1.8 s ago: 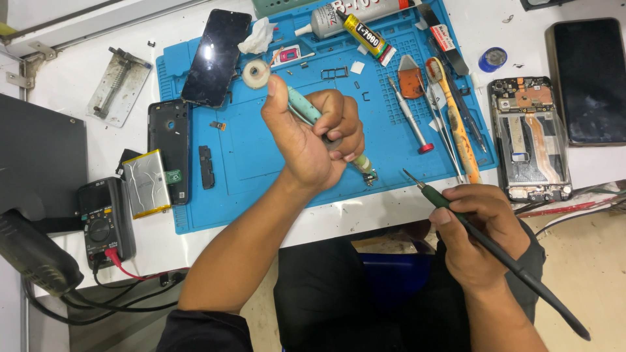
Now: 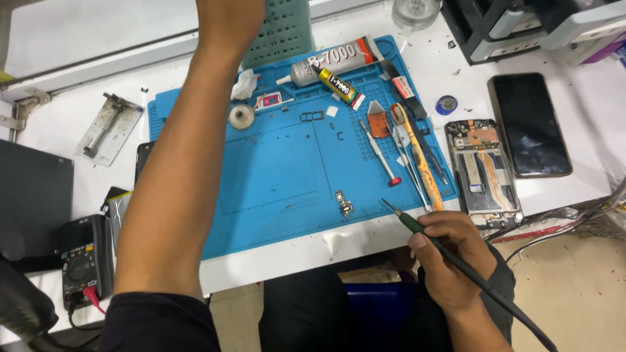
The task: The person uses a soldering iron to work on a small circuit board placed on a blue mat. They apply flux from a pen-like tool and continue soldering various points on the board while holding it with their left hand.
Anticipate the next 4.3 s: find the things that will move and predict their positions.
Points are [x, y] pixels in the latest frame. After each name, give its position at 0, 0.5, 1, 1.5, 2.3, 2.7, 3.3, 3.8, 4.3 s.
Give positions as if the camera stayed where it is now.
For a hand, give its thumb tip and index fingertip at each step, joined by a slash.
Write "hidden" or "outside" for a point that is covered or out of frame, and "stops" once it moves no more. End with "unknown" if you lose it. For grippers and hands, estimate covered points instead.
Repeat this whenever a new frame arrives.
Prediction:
green and black soldering iron: [452, 258] [429, 253] [421, 260] [427, 267] [413, 255] stops
left hand: outside [340, 224]/[334, 186] [336, 216]/[338, 188] [341, 211]/[339, 190] [338, 214]/[333, 198] stops
right hand: [419, 235]/[429, 231] [394, 233]/[408, 228] [381, 238]/[393, 235] [378, 242]/[390, 237] [381, 234]/[395, 234] stops

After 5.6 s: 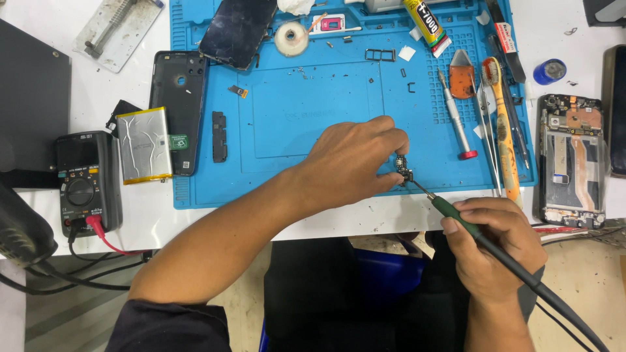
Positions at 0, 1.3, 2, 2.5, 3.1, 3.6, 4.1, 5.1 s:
green and black soldering iron: [487, 244] [487, 243] [487, 244] [488, 245] [481, 247] [477, 248] stops
left hand: [399, 179]/[398, 157] [398, 178]/[398, 157] [399, 180]/[399, 157] [401, 179]/[396, 156] [404, 183]/[373, 169] [405, 187]/[373, 169] [403, 184]/[379, 171] [404, 186]/[377, 174]
right hand: [447, 213]/[465, 216] [448, 213]/[466, 215] [446, 214]/[467, 216] [448, 215]/[466, 218] [444, 216]/[461, 218] [442, 216]/[455, 222] stops

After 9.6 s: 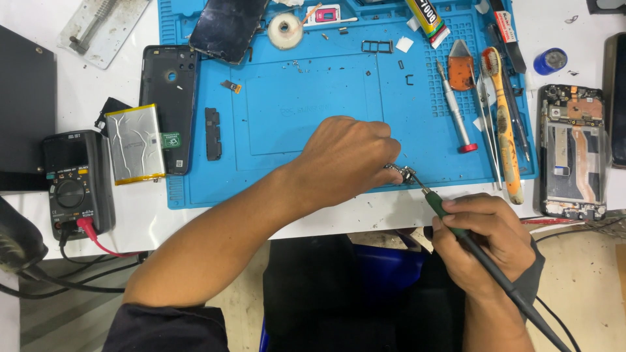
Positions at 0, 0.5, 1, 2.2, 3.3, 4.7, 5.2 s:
green and black soldering iron: [471, 244] [472, 244] [473, 245] [472, 246] [474, 245] [493, 239] [493, 238]
right hand: [435, 214]/[448, 221] [439, 213]/[449, 222] [438, 214]/[450, 223] [437, 215]/[449, 224] [438, 214]/[452, 223] [457, 209]/[474, 213] [456, 208]/[471, 212]

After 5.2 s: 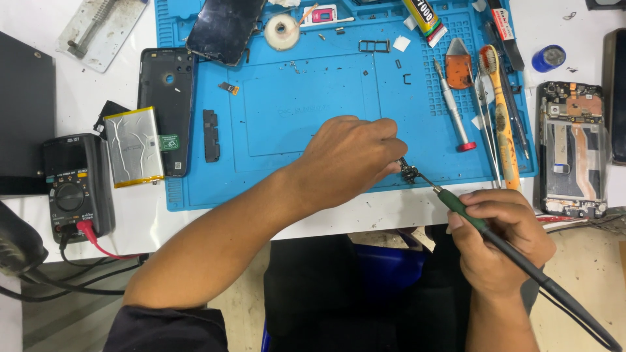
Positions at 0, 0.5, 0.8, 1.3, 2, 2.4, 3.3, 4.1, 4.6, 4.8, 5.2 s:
green and black soldering iron: [493, 237] [494, 235] [494, 236] [509, 234] [525, 232] [517, 228] [495, 184] [490, 189] [495, 188] stops
small circuit board: [407, 170] [410, 170] [410, 171] [404, 168] [415, 172] [429, 170] [434, 152] [431, 162] [431, 165] [427, 167] [435, 161]
tiny black plastic bracket: hidden hidden hidden hidden hidden hidden hidden hidden [440, 134] [436, 133] [369, 82]
left hand: [397, 168]/[376, 167] [398, 163]/[382, 166] [399, 163]/[383, 166] [395, 165]/[364, 170] [409, 163]/[394, 176] [428, 166]/[424, 169] [429, 140]/[423, 151] [432, 149]/[420, 164] [414, 120]/[408, 139] [412, 117]/[405, 136] [353, 70]/[351, 102]
right hand: [456, 207]/[471, 211] [457, 207]/[473, 210] [458, 208]/[475, 211] [473, 206]/[492, 208] [500, 199]/[519, 208] [491, 202]/[502, 206] [460, 152]/[457, 142] [458, 159]/[448, 158] [464, 156]/[447, 171] [459, 157]/[443, 176] [467, 162]/[450, 161]

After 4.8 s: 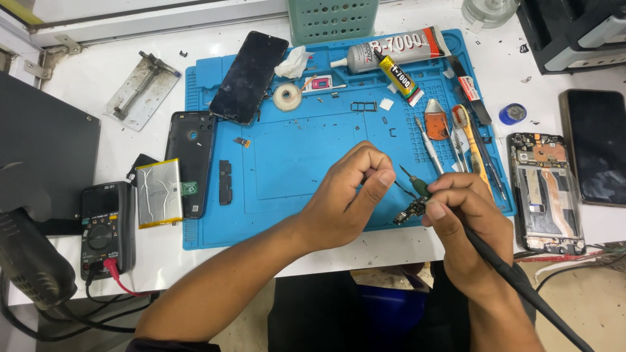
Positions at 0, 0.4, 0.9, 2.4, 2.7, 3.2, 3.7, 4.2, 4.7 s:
green and black soldering iron: [466, 230] [468, 228] [507, 250] [510, 237] [483, 236] [467, 235] [463, 236] [477, 232] [501, 234]
small circuit board: [410, 211] [416, 206] [448, 230] [460, 198] [433, 203] [427, 200] [422, 201] [430, 202] [389, 195]
tiny black plastic bracket: [401, 188] [351, 149] hidden hidden hidden [235, 45] stops
left hand: [388, 172]/[387, 186] [342, 135]/[342, 159] [387, 253]/[384, 252] [255, 71]/[274, 42] [407, 200]/[417, 156] [410, 210]/[418, 185] [412, 216]/[434, 181] [411, 213]/[421, 201] [386, 205]/[373, 202]
right hand: [434, 202]/[425, 219] [441, 207]/[430, 206] [482, 214]/[469, 245] [491, 212]/[486, 202] [460, 216]/[461, 207] [441, 209]/[444, 202] [437, 211]/[442, 205] [450, 204]/[451, 196] [462, 208]/[469, 205]

